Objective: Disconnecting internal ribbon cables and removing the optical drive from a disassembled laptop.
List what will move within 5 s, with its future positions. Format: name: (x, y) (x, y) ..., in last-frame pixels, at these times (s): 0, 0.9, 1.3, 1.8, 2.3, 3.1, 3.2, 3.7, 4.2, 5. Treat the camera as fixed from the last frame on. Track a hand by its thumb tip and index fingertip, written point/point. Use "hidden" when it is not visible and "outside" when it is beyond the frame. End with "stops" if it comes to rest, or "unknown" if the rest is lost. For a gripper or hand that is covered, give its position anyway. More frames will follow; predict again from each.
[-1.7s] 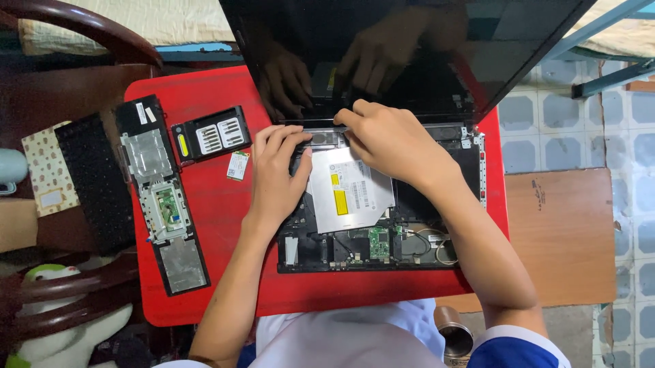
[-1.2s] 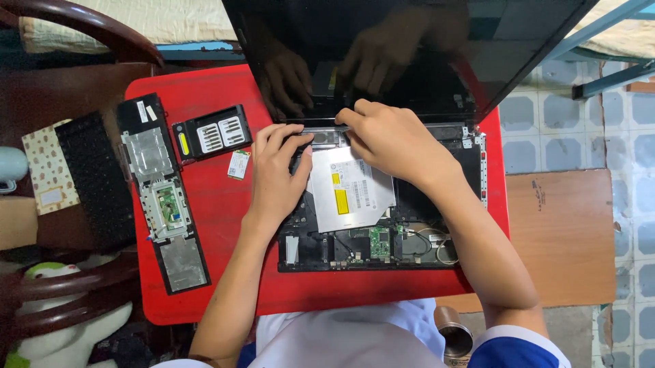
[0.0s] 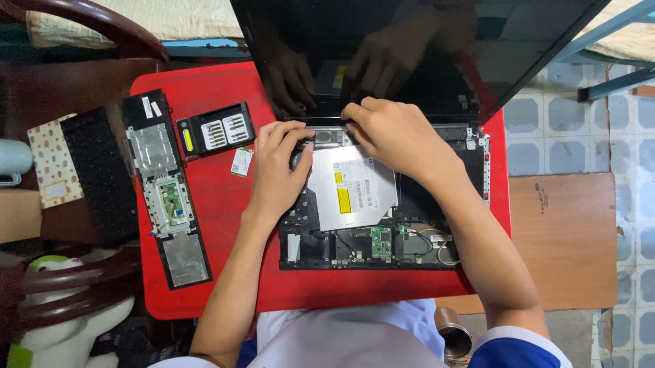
small white precision screwdriver: hidden hidden hidden hidden hidden (506, 78) (508, 77) (477, 96) (421, 122) hidden
left hand: (309, 146)/(312, 138) (305, 141)/(309, 134) (301, 140)/(302, 133) (293, 138)/(293, 133) (292, 138)/(286, 135) (294, 136)/(290, 133) (293, 136)/(290, 127) (292, 136)/(290, 132) (287, 134)/(286, 126) (286, 133)/(282, 111)
right hand: (353, 126)/(350, 120) (357, 132)/(348, 120) (354, 133)/(348, 126) (353, 128)/(347, 121) (376, 129)/(363, 114) (493, 71)/(484, 64) (497, 70)/(489, 62) (483, 83)/(475, 80) (420, 113)/(424, 114) (416, 120)/(413, 112)

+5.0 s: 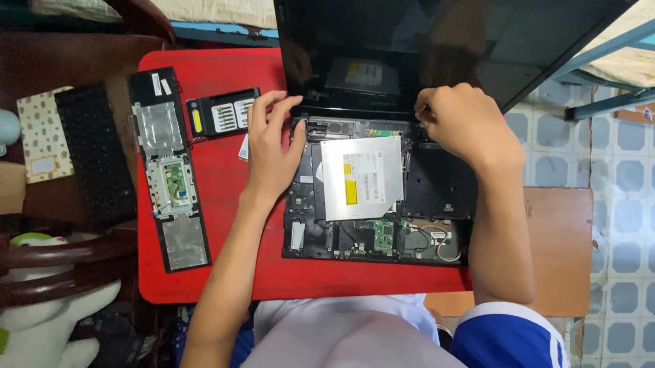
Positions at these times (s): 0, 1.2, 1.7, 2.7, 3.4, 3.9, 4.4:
left hand: (300, 121)/(300, 98) (303, 121)/(293, 89) (302, 121)/(285, 87) (298, 121)/(289, 94) stops

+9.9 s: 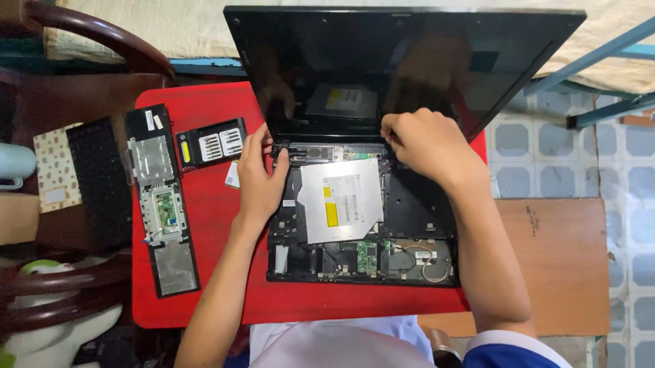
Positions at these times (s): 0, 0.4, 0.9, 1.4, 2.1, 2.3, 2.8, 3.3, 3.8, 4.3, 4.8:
left hand: (282, 152)/(266, 126) (283, 152)/(266, 125) (282, 153)/(266, 126) (282, 152)/(265, 126) (329, 178)/(323, 141) (355, 194)/(361, 166) stops
right hand: (396, 144)/(390, 136) (396, 142)/(391, 142) (396, 143)/(388, 137) (396, 142)/(388, 138) (395, 142)/(395, 139) (384, 155)/(382, 149) (381, 148)/(378, 144) (375, 152)/(371, 137) (376, 149)/(373, 141) (378, 152)/(374, 137) (378, 153)/(369, 134)

